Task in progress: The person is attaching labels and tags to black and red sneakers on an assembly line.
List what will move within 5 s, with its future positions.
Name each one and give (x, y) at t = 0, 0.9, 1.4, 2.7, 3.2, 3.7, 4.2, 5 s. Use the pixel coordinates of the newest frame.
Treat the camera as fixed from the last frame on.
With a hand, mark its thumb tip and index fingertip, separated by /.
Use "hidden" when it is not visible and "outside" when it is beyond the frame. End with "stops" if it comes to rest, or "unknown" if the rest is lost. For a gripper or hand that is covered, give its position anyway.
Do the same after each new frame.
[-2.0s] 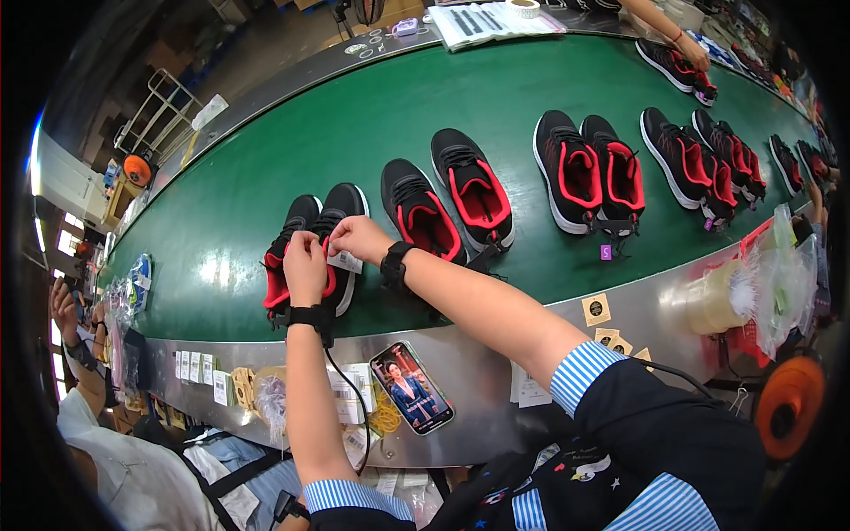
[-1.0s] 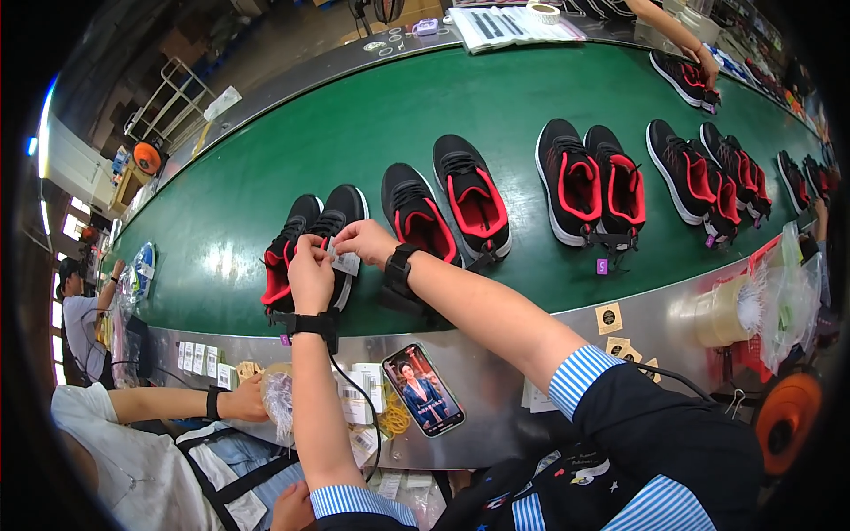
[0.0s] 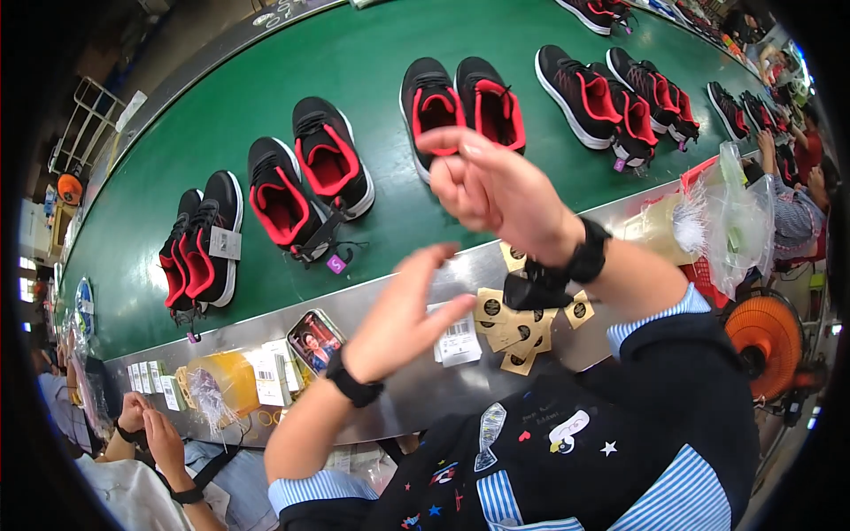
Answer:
white and green barcode tag: (457, 337) (457, 337) (454, 309) (532, 253) (545, 195) (533, 138) (521, 95) (488, 117)
tan tag with black circle: (515, 252) (515, 252) (515, 243) (534, 241) hidden hidden hidden hidden
left hand: (457, 289)/(452, 251) (461, 325)/(454, 296) (469, 291)/(476, 281) (558, 214)/(559, 211) (556, 161)/(557, 163) (485, 110)/(471, 109) (468, 112)/(465, 108) (461, 87)/(460, 91)
right hand: (463, 145)/(421, 143) (551, 217)/(546, 210) (542, 233)/(542, 228) (579, 211)/(570, 194) (566, 172)/(563, 177) (512, 106)/(508, 107) (491, 106)/(493, 106) (503, 99)/(496, 98)

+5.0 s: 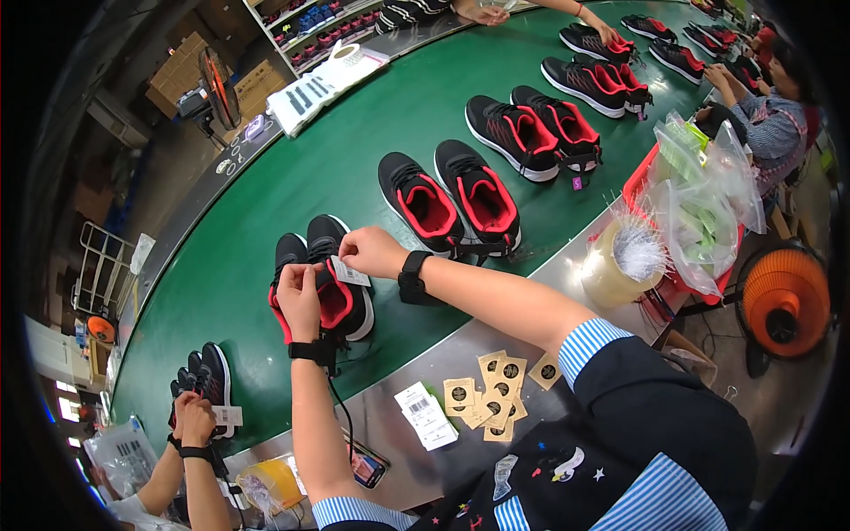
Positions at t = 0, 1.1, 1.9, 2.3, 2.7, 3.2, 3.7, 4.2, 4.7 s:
white and green barcode tag: (349, 271) (341, 265) (383, 249) stops
white and green barcode tag: (425, 414) (425, 414) (459, 390) (535, 360) (621, 328) (688, 271) (677, 251) (664, 231) (670, 224)
tan tag with black circle: (546, 372) hidden (569, 364) (568, 346) (558, 348) (570, 329) (581, 309) (591, 289) (604, 287)
left hand: (309, 266)/(311, 268) (336, 282)/(330, 282) (441, 386)/(434, 373) (507, 358)/(513, 345) (590, 325)/(585, 317) (664, 290)/(670, 277) (676, 265)/(678, 256) (647, 246)/(638, 244) (656, 253)/(648, 249)
right hand: (348, 256)/(344, 256) (340, 282)/(343, 282) (587, 356)/(579, 336) (588, 322)/(587, 313) (617, 320)/(617, 315) (682, 261)/(683, 249) (759, 232)/(753, 230) (666, 244)/(656, 222) (667, 235)/(659, 212)

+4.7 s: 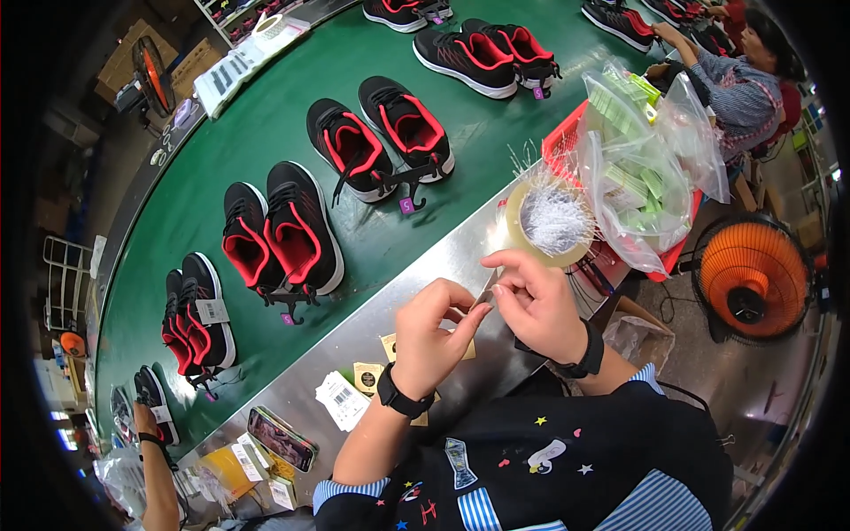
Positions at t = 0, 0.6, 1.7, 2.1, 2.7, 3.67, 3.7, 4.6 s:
white and green barcode tag: (486, 292) (531, 304) (439, 247) (420, 199) (399, 146) hidden hidden (326, 219)
tan tag with black circle: (485, 288) (503, 284) hidden hidden hidden hidden hidden hidden
pair of black and red sneakers: (381, 139) (381, 139) (327, 178) (328, 185) (307, 201) stops
left hand: (485, 307)/(470, 304) (475, 267)/(473, 270) (374, 232)/(346, 211) (354, 173)/(335, 169) (343, 191)/(336, 185) (323, 210)/(316, 208) (323, 210)/(316, 207) (305, 212)/(304, 210)
right hand: (501, 288)/(488, 261) (492, 258)/(484, 266) (409, 214)/(410, 219) (371, 167)/(372, 168) (363, 179)/(364, 179) (333, 198)/(330, 188) (334, 197)/(331, 187) (318, 209)/(316, 210)

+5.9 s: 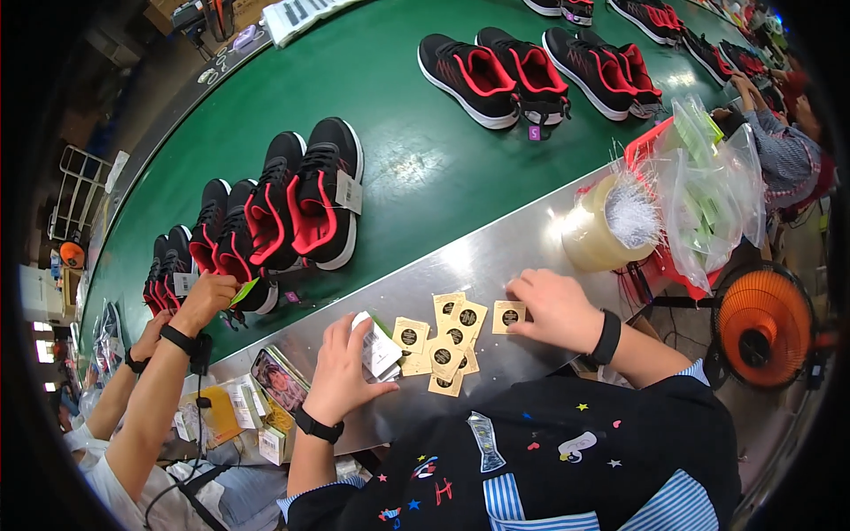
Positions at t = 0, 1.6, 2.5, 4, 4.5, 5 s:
white and green barcode tag: (377, 345) (529, 319) hidden hidden (599, 217) (604, 210)
left hand: (391, 384)/(368, 321) (507, 309)/(509, 301) (645, 259)/(644, 255) (641, 277)/(662, 245) (562, 219)/(554, 211) (570, 215)/(559, 213)
right hand: (515, 321)/(517, 295) (583, 276)/(584, 271) (634, 155)/(644, 150) (698, 156)/(668, 143) (603, 211)/(584, 200) (598, 210)/(599, 210)

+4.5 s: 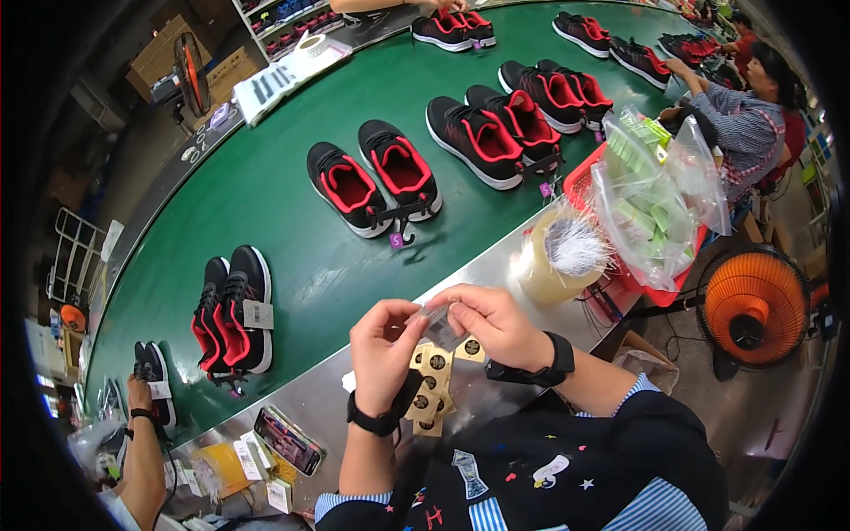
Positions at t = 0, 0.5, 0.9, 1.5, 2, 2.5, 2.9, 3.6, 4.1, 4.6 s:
white and green barcode tag: (440, 323) (448, 314) (454, 315) (481, 317) (493, 310) (501, 336) (498, 300) (508, 289) (453, 237) hidden
tan tag with black circle: hidden hidden hidden (489, 304) (508, 307) (503, 299) (498, 293) (508, 283) (440, 234) hidden
stack of barcode tags: hidden hidden hidden hidden hidden (355, 312) (371, 309) (352, 329) (371, 389) (368, 390)
pair of black and red sneakers: (494, 135) (494, 135) (494, 135) (494, 135) (494, 135) (449, 143) (368, 203) (311, 240) stops
left hand: (424, 319)/(417, 313) (435, 312)/(424, 312) (448, 305)/(440, 299) (477, 268)/(473, 268) (507, 202)/(498, 181) (493, 173)/(461, 163) (390, 250)/(362, 226) (341, 334)/(348, 317) (353, 387)/(364, 373) (368, 197)/(357, 201)
right hand: (454, 311)/(435, 302) (456, 307)/(462, 304) (462, 298)/(469, 296) (486, 271)/(480, 275) (490, 286)/(487, 286) (496, 317)/(492, 318) (489, 278)/(487, 278) (499, 265)/(498, 266) (429, 215)/(431, 220) (386, 191)/(388, 192)

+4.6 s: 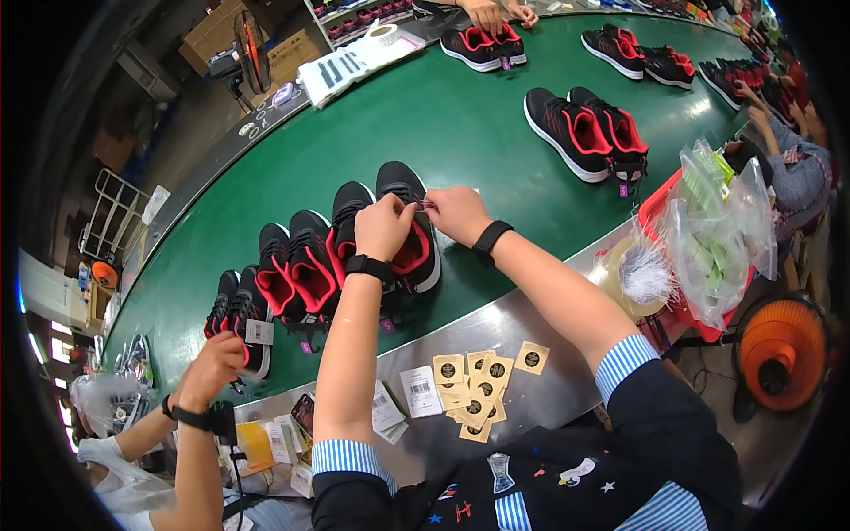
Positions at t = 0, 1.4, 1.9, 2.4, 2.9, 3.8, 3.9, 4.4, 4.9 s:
white and green barcode tag: hidden (392, 243) (392, 242) hidden hidden (321, 277) stops
pair of black and red sneakers: (584, 133) (584, 133) (584, 133) (584, 133) (584, 133) (584, 133) (584, 133) (584, 133) (498, 164)
pair of black and red sneakers: hidden (641, 117) (641, 117) (641, 117) (641, 117) (634, 118) (632, 118) (622, 129) (622, 134)
left hand: (410, 210)/(398, 213) (372, 238)/(367, 239) (362, 229)/(368, 224) (358, 249)/(354, 236) (416, 235)/(412, 218) (662, 159)/(656, 139) (661, 166)/(653, 145) (613, 186)/(619, 165) (641, 183)/(624, 165)
right hand: (430, 207)/(432, 208) (389, 226)/(386, 219) (374, 226)/(374, 226) (363, 244)/(365, 242) (464, 255)/(452, 267) (488, 279)/(477, 275) (484, 283)/(474, 278) (475, 291)/(463, 294) (478, 294)/(465, 294)

